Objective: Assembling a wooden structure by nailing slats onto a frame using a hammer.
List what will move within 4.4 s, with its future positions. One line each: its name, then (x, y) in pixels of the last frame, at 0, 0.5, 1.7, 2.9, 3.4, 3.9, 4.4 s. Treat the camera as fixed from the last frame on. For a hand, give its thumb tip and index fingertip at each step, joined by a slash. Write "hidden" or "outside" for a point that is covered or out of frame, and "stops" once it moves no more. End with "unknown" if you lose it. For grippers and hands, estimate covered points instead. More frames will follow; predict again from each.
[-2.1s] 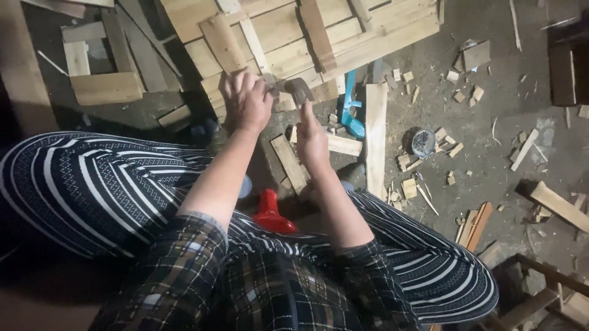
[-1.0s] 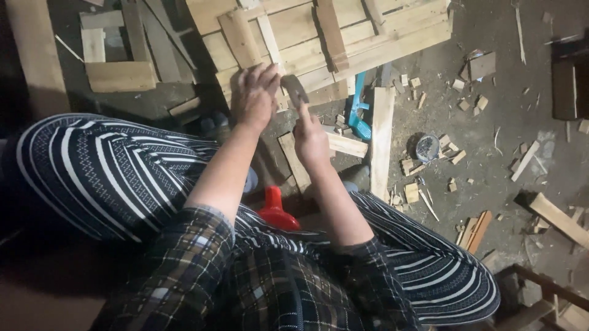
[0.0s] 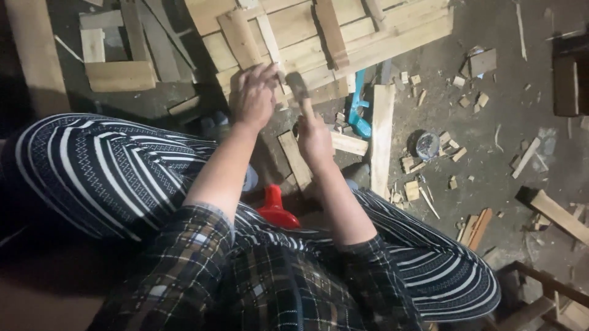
claw hammer: (306, 110) (309, 111) (353, 182) (353, 182) (353, 182) (353, 182) (380, 152)
wooden slat panel: (316, 35) (316, 35) (295, 25) (281, 41) (283, 40) (276, 43) (275, 41)
left hand: (273, 92)/(274, 86) (272, 94)/(274, 88) (180, 55)/(185, 66) (269, 35)/(274, 19) (323, 99)/(326, 75) (329, 84)/(340, 63) (318, 76)/(334, 63)
right hand: (302, 121)/(306, 93) (304, 124)/(307, 99) (397, 60)/(391, 54) (402, 108)/(396, 106) (338, 92)/(358, 65) (336, 90)/(359, 67) (370, 149)/(381, 154)

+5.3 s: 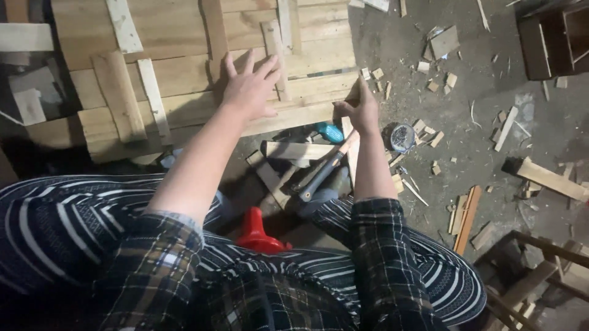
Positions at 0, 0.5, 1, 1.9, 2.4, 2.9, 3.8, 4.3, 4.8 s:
claw hammer: (333, 161) (333, 161) (353, 142) (307, 131) (315, 132) (313, 131) (380, 149) (361, 154) (371, 160)
left hand: (274, 114)/(280, 66) (272, 111)/(277, 70) (279, 106)/(278, 70) (277, 111)/(281, 68) (276, 112)/(281, 71) (284, 107)/(279, 68) (279, 97)/(277, 62) unknown
right hand: (339, 108)/(357, 75) (340, 103)/(357, 71) (336, 145)/(358, 142) (305, 149)/(310, 127) (315, 148)/(318, 122) (313, 143)/(319, 117) (374, 146)/(391, 131) (353, 148)/(364, 137) (284, 104)/(291, 98)

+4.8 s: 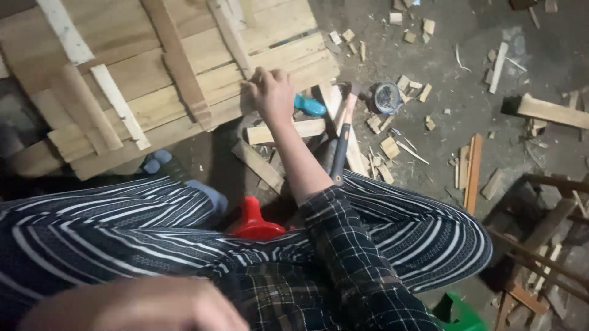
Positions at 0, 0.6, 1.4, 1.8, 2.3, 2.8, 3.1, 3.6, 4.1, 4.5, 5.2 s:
claw hammer: (344, 131) (344, 131) (344, 131) (344, 131) (344, 131) (344, 131) (345, 124) (306, 115) (277, 119) (282, 119) (269, 132)
left hand: (183, 322)/outside (156, 216)/(171, 184) (170, 206)/(181, 177) (174, 201)/(181, 174) (197, 216)/(199, 196) (245, 82)/(252, 53) (241, 76)/(245, 47) (241, 80)/(245, 53) (235, 77)/(247, 52) (225, 87)/(247, 55) (237, 71)/(246, 59)
right hand: (250, 85)/(256, 78) (244, 80)/(257, 62) (245, 76)/(252, 76) (255, 70)/(265, 66) (254, 79)/(256, 63) (249, 106)/(264, 73) (342, 130)/(364, 118) (307, 126)/(304, 122) (288, 145)/(295, 129) (292, 140)/(298, 127) (285, 152)/(282, 123)

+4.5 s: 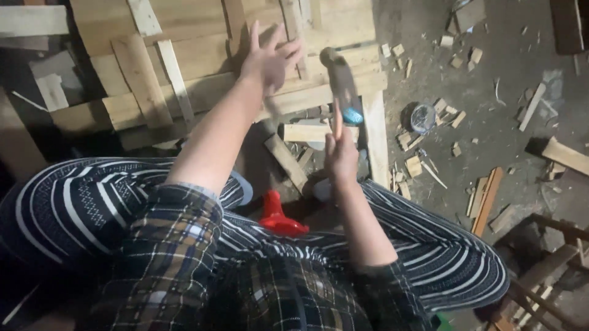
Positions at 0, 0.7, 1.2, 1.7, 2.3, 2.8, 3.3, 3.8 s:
claw hammer: (339, 118) (327, 129) (462, 152) (514, 257) (506, 241) (515, 228) stops
narrow dark wooden slat: (305, 161) (305, 161) (305, 161) (305, 161) (297, 160) (319, 170) (351, 131) (301, 67)
left hand: (271, 78)/(300, 51) (289, 64)/(299, 54) (292, 66)/(300, 54) (292, 126)/(295, 113) (294, 165)/(291, 150) (321, 173)/(312, 171) (336, 138)/(336, 136) (288, 70)/(290, 69)
right hand: (329, 140)/(337, 128) (321, 150)/(325, 122) (437, 150)/(431, 140) (551, 259)/(539, 249) (534, 237)/(522, 229) (526, 226)/(517, 222) (519, 222)/(511, 220) (521, 221)/(512, 219)

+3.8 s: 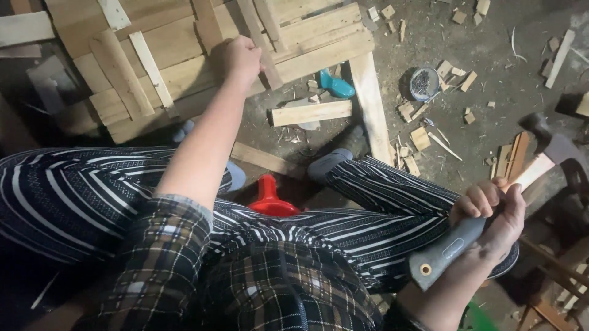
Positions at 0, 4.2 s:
right hand: (517, 188)/(506, 187) (408, 94)/(405, 88)

